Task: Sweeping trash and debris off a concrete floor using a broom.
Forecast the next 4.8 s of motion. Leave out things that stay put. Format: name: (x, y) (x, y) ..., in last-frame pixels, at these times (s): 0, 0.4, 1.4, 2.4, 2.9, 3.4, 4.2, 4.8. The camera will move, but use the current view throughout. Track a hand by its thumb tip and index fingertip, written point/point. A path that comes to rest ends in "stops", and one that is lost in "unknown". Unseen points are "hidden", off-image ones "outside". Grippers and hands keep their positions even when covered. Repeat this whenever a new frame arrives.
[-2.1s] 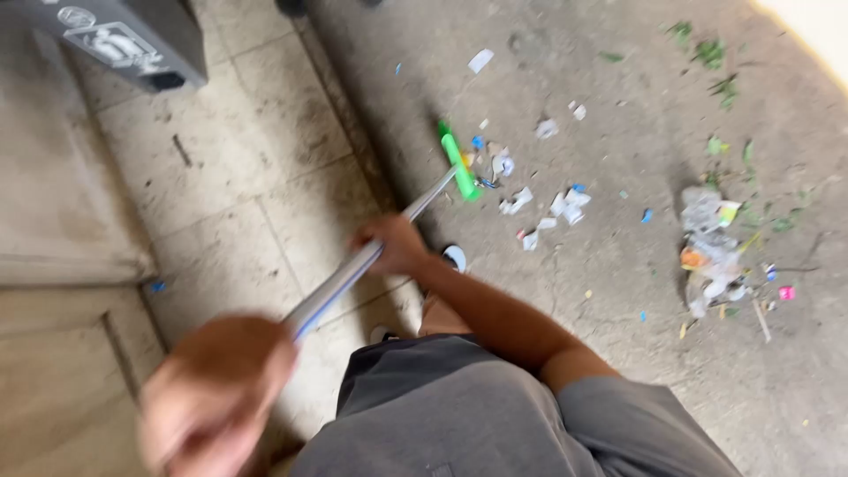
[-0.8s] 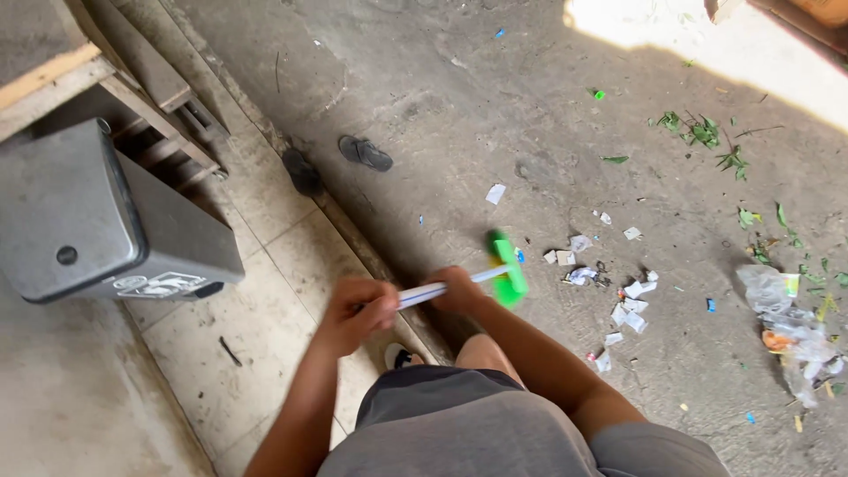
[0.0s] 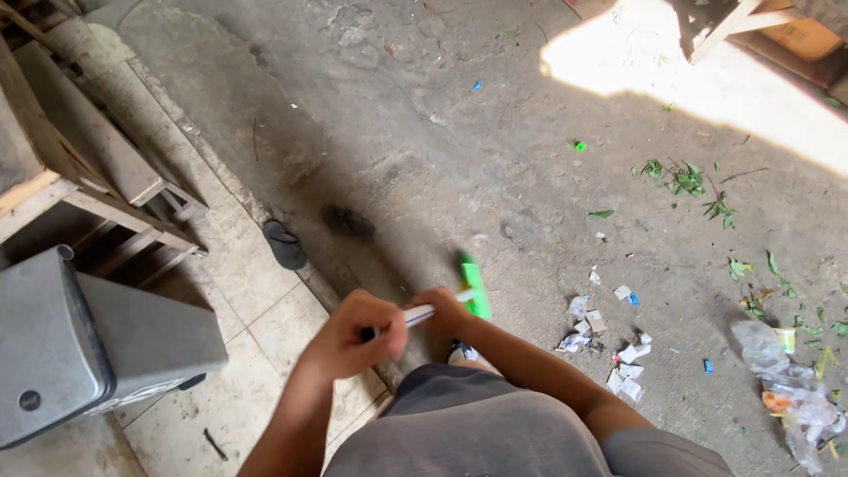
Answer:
broom with green head and grey handle: (424, 313) (459, 207) (376, 38) (537, 58) outside outside outside outside
left hand: (403, 343)/(385, 352) (382, 278)/(377, 284) (382, 18)/(371, 23) outside outside outside outside outside
right hand: (418, 320)/(408, 313) (401, 258)/(404, 254) (360, 111)/(365, 118) (511, 115)/(509, 113) (444, 17)/(441, 11) (473, 30)/(470, 28) outside outside

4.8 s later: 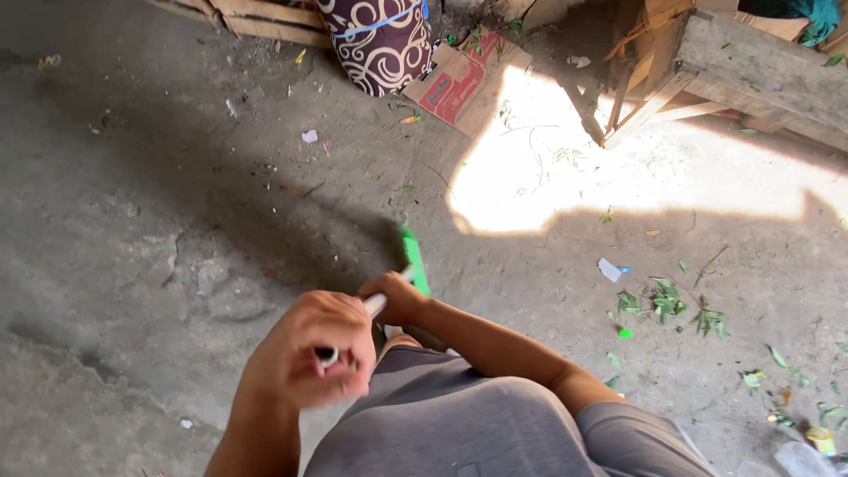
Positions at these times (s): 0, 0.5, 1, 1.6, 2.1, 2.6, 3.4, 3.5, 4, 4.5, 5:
broom with green head and grey handle: (379, 302) (319, 190) (433, 80) (576, 76) outside outside (779, 37) (785, 60) outside outside outside
left hand: (366, 386)/(356, 378) (183, 192)/(240, 222) outside/(390, 69) outside/(565, 14) outside outside outside outside outside outside outside
right hand: (366, 318)/(365, 306) (314, 217)/(331, 223) (409, 143)/(420, 141) (535, 131)/(544, 137) (544, 19)/(548, 32) outside/(600, 10) (671, 99)/(673, 102) (675, 109)/(675, 101) (752, 187)/(758, 192) (783, 108)/(787, 114) outside

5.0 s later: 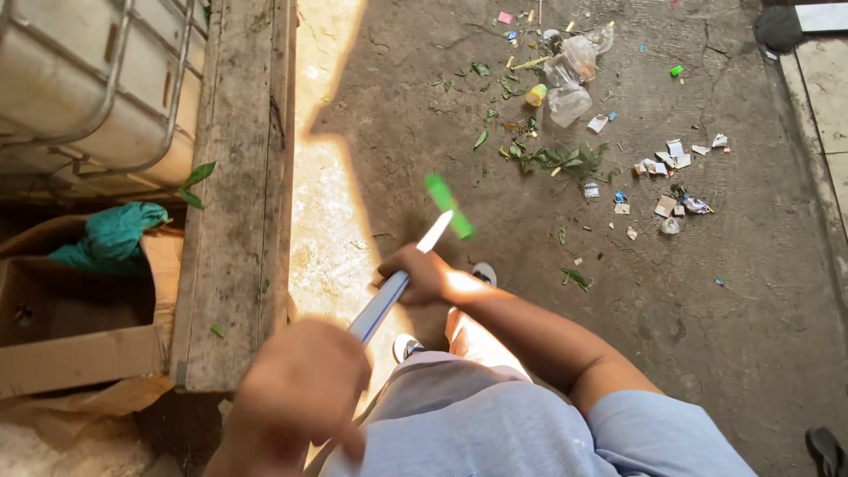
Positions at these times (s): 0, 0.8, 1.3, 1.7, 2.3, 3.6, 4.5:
broom with green head and grey handle: (398, 281) (427, 62) (356, 32) outside outside outside outside
left hand: (351, 458)/(328, 438) (470, 20)/(436, 69) outside/(309, 9) outside outside outside outside
right hand: (377, 291)/(401, 286) (406, 128)/(408, 128) (362, 87)/(362, 80) (285, 25)/(293, 24) outside outside outside

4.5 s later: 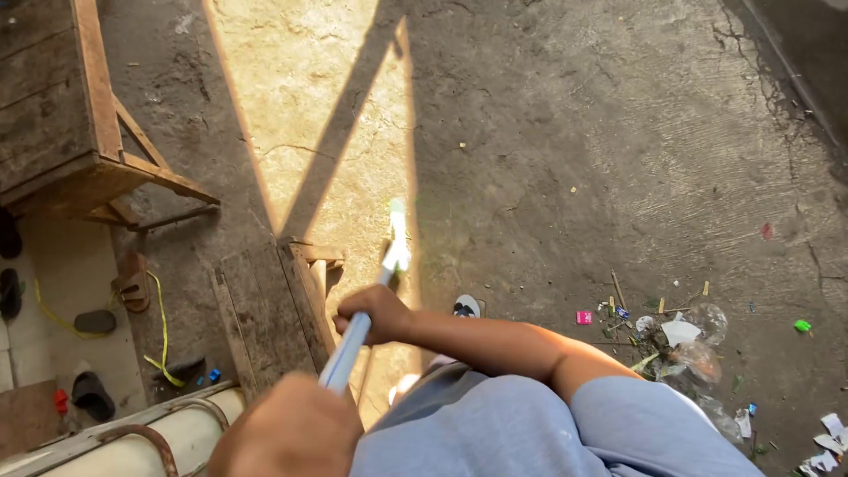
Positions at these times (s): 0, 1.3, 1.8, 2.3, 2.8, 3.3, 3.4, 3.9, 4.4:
broom with green head and grey handle: (359, 325) (474, 33) (691, 61) (794, 70) outside outside outside outside outside
left hand: (344, 463)/(316, 448) outside/(421, 26) outside outside outside outside outside outside outside
right hand: (338, 318)/(359, 317) (448, 62)/(459, 83) (632, 106)/(633, 111) (715, 114)/(721, 119) (834, 138)/(835, 146) outside outside outside outside

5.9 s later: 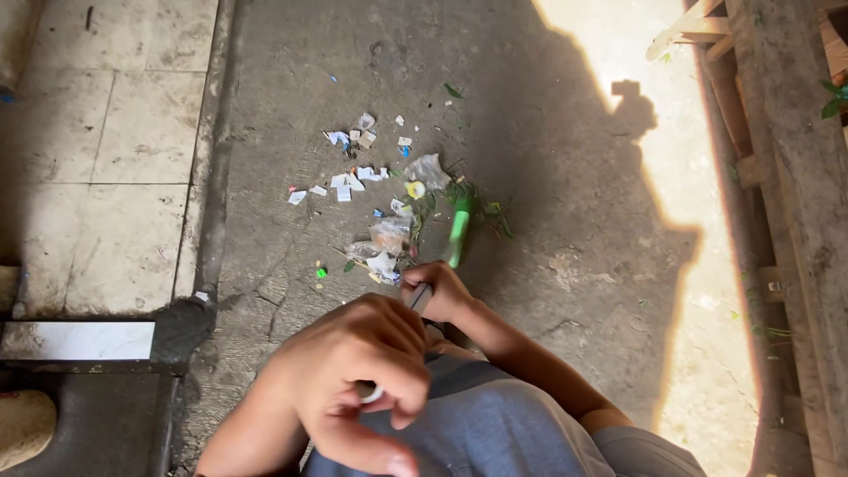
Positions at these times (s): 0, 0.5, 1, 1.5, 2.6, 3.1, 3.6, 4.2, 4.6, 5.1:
broom with green head and grey handle: (421, 294) (446, 278) outside outside outside outside outside outside outside outside
left hand: (413, 452)/(382, 410) (466, 315)/(445, 332) outside outside outside outside outside outside outside outside
right hand: (404, 298)/(418, 296) (437, 276)/(445, 270) outside outside outside (141, 464)/(135, 454) outside outside outside outside

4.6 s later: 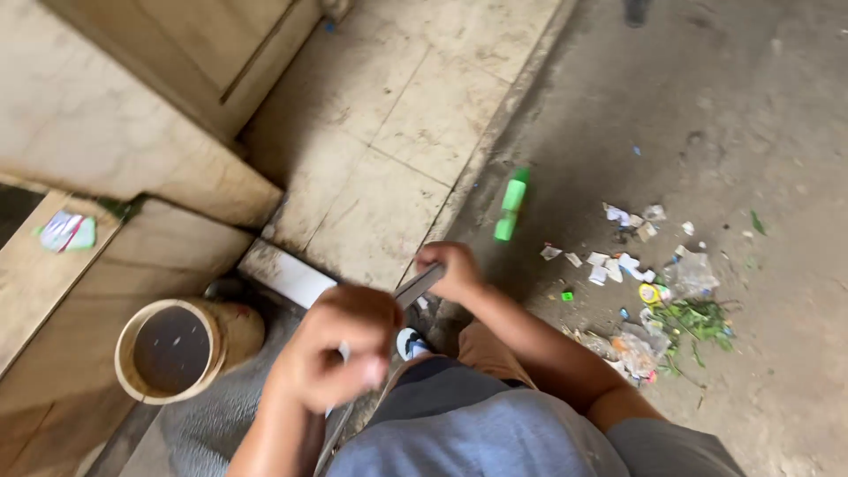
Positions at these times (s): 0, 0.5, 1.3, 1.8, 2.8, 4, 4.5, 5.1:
broom with green head and grey handle: (431, 276) (518, 186) (619, 21) outside outside outside outside outside
left hand: (385, 364)/(362, 376) (540, 157)/(518, 178) outside outside outside outside outside outside
right hand: (417, 267)/(421, 266) (488, 205)/(491, 207) (561, 59)/(573, 70) outside outside outside outside outside

